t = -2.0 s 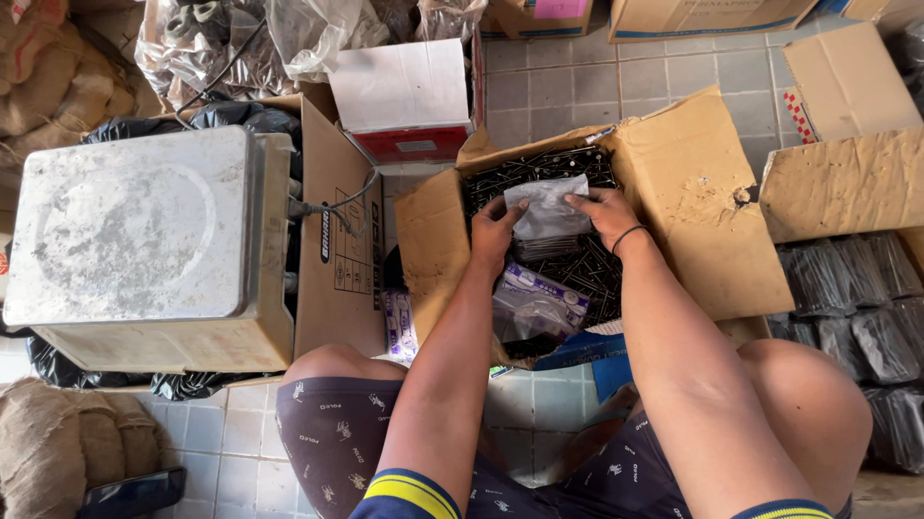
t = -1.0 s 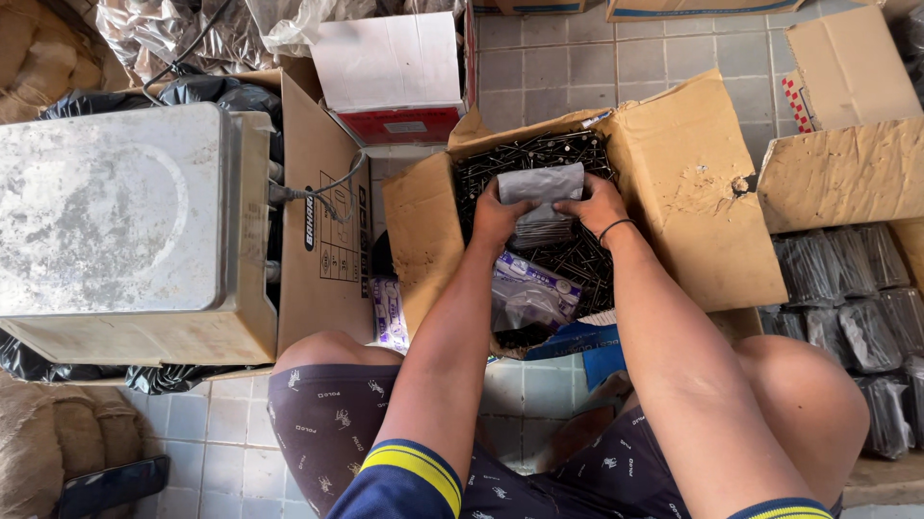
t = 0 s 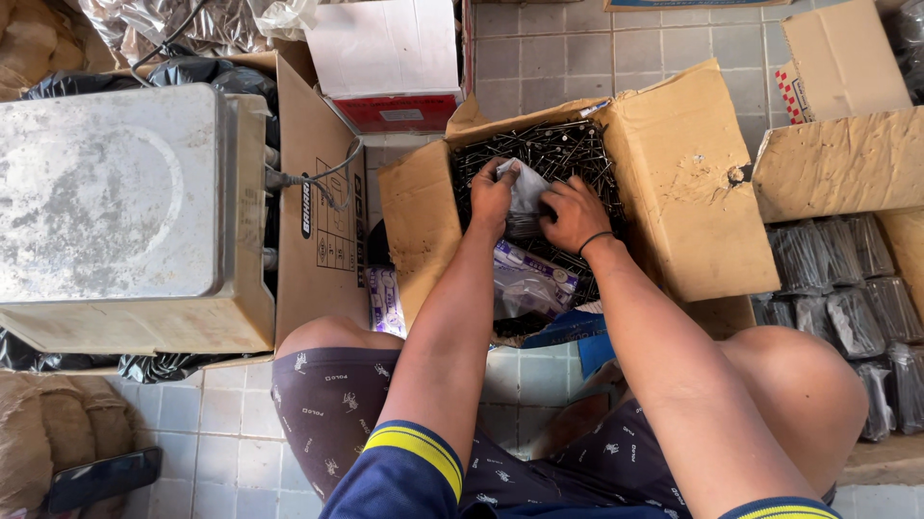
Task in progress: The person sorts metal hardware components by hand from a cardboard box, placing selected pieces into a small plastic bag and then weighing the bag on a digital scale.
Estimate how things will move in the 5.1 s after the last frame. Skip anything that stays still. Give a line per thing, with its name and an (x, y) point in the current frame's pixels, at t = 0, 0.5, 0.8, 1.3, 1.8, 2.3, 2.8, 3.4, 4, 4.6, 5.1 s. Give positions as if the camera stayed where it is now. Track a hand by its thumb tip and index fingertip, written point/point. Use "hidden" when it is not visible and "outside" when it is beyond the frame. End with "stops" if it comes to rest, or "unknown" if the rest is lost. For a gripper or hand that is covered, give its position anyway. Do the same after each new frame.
small plastic bag of nails: (525, 199) (529, 202) (538, 207) (537, 193) (538, 201) (537, 195) (537, 193) (545, 200) stops
left hand: (526, 148)/(530, 149) (533, 152)/(535, 152) (553, 200)/(536, 164) (549, 198)/(527, 174) (546, 195)/(521, 179) (548, 184)/(522, 165) (538, 176)/(524, 156) (549, 175)/(545, 155) (539, 180)/(543, 161) (561, 191)/(555, 167) (551, 193)/(554, 168)
right hand: (535, 220)/(533, 205) (529, 195)/(543, 178) (543, 188)/(548, 181) (543, 186)/(558, 185) (548, 197)/(558, 184) (541, 184)/(542, 168) (527, 174)/(537, 168) (527, 172)/(529, 166) (532, 159)/(537, 157) (541, 160)/(538, 158) (518, 187)/(530, 170)

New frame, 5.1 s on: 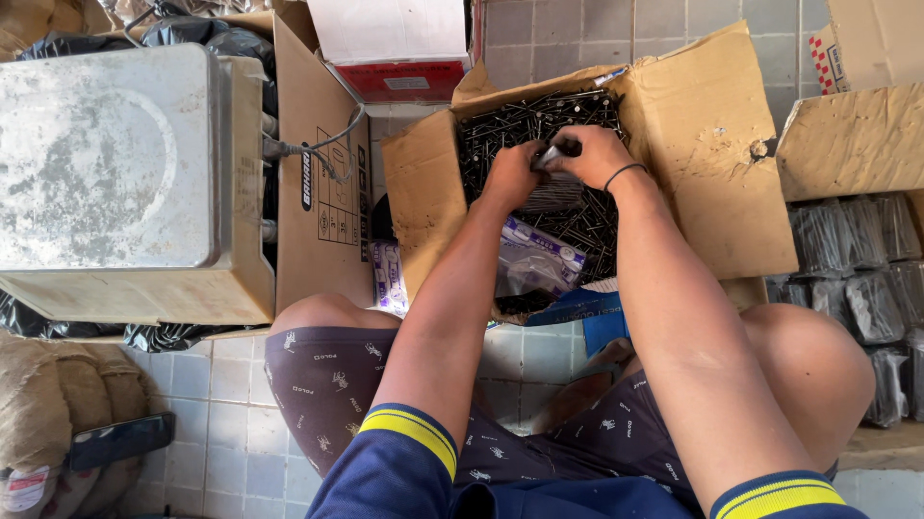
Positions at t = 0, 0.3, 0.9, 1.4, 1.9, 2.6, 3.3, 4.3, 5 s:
left hand: (559, 170)/(563, 143) (561, 173)/(565, 147) (559, 172)/(563, 155) (542, 167)/(555, 163) (546, 166)/(554, 144) (561, 171)/(566, 162) (565, 174)/(572, 160) (565, 172)/(569, 181) (560, 177)/(561, 167)
right hand: (524, 163)/(537, 145) (539, 146)/(543, 143) (546, 158)/(544, 153) (567, 162)/(553, 161) (531, 178)/(537, 161) (541, 169)/(543, 162) (558, 161)/(545, 160) stops

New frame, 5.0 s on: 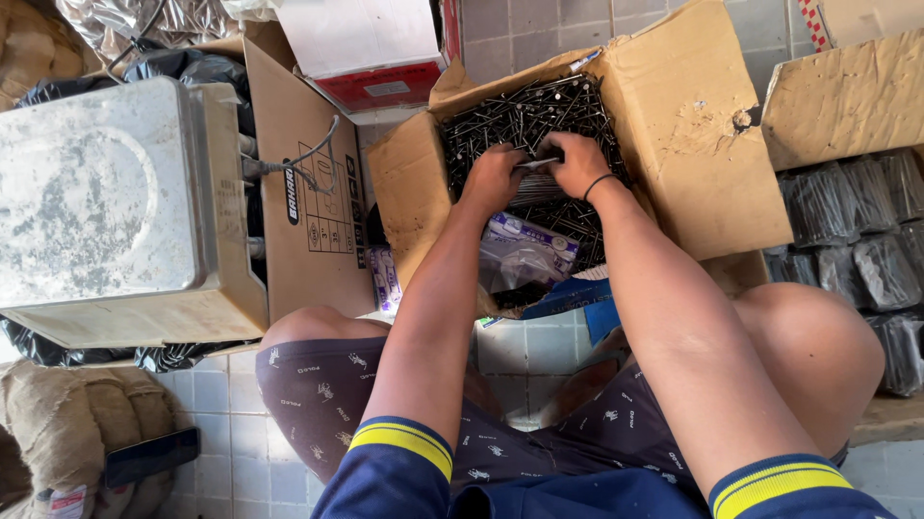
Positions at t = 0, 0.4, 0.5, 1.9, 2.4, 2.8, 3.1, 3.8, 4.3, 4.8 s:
small plastic bag of nails: (537, 177) (545, 179) (544, 178) (541, 185) (524, 159) (519, 103) (509, 135) (504, 148) stops
left hand: (541, 168)/(541, 158) (536, 163)/(534, 169) (534, 164)/(532, 169) (523, 181)/(529, 171) (509, 148)/(522, 131) (528, 95)/(534, 76) (501, 131)/(507, 119) (509, 128)/(510, 121) (493, 134)/(505, 126) (500, 142)/(511, 129)
right hand: (536, 158)/(528, 151) (522, 169)/(519, 158) (524, 167)/(520, 160) (550, 179)/(531, 163) (543, 141)/(518, 129) (523, 84)/(510, 85) (520, 112)/(503, 107) (509, 123)/(495, 118) (502, 210)/(506, 180) (512, 205)/(506, 182)

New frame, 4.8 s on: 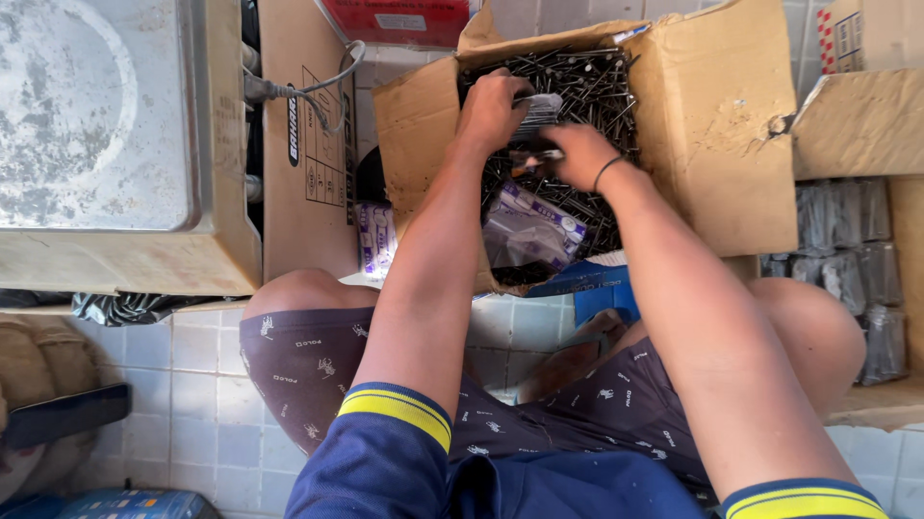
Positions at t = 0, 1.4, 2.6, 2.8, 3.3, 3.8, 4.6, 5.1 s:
small plastic bag of nails: (537, 112) (537, 119) (532, 124) (530, 122) (524, 121) (529, 126) (519, 127) (510, 128)
small metal stapler: (537, 159) (549, 95) (541, 90) (536, 91) (528, 91) (532, 89) (528, 90) (517, 95)
left hand: (534, 103)/(546, 91) (539, 112)/(549, 106) (511, 123)/(517, 114) (516, 123)/(516, 111) (532, 124)/(522, 73) (522, 118)/(527, 106) (489, 120)/(502, 118) (490, 116)/(499, 115)
right hand: (530, 174)/(526, 149) (537, 119)/(536, 94) (522, 115)/(522, 93) (518, 114)/(523, 95) (523, 109)/(525, 96) (524, 109)/(526, 88) (504, 106)/(503, 98) (507, 116)/(501, 104)

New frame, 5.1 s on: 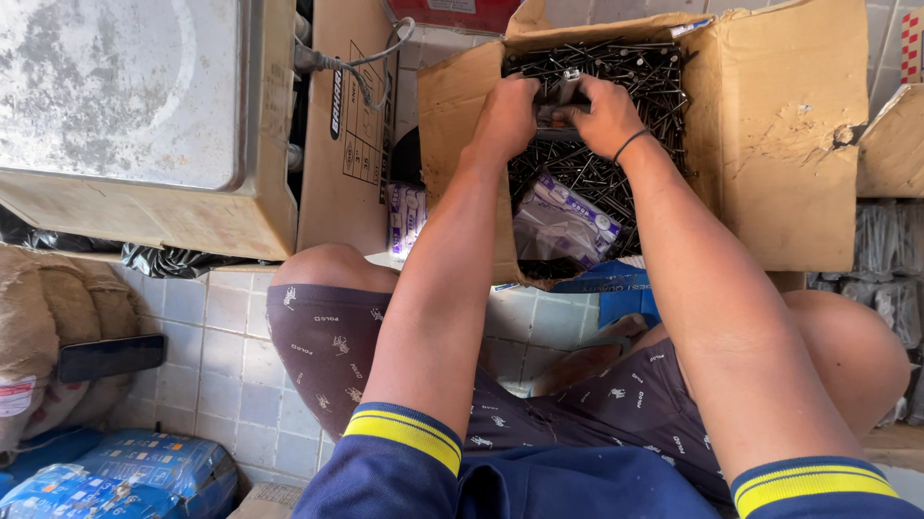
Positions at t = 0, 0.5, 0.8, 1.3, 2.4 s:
small plastic bag of nails: (554, 124) (549, 123) (551, 117) (561, 117) (613, 63)
small metal stapler: (566, 91) (565, 94) (561, 89) (585, 72) hidden
left hand: (535, 110)/(544, 110) (530, 110)/(541, 102) (559, 124)/(562, 84) (574, 145)/(568, 46) (640, 56)/(611, 51)
right hand: (553, 111)/(547, 99) (547, 108)/(553, 95) (539, 101)/(562, 49) (555, 81)/(559, 64) (670, 14)/(646, 44)

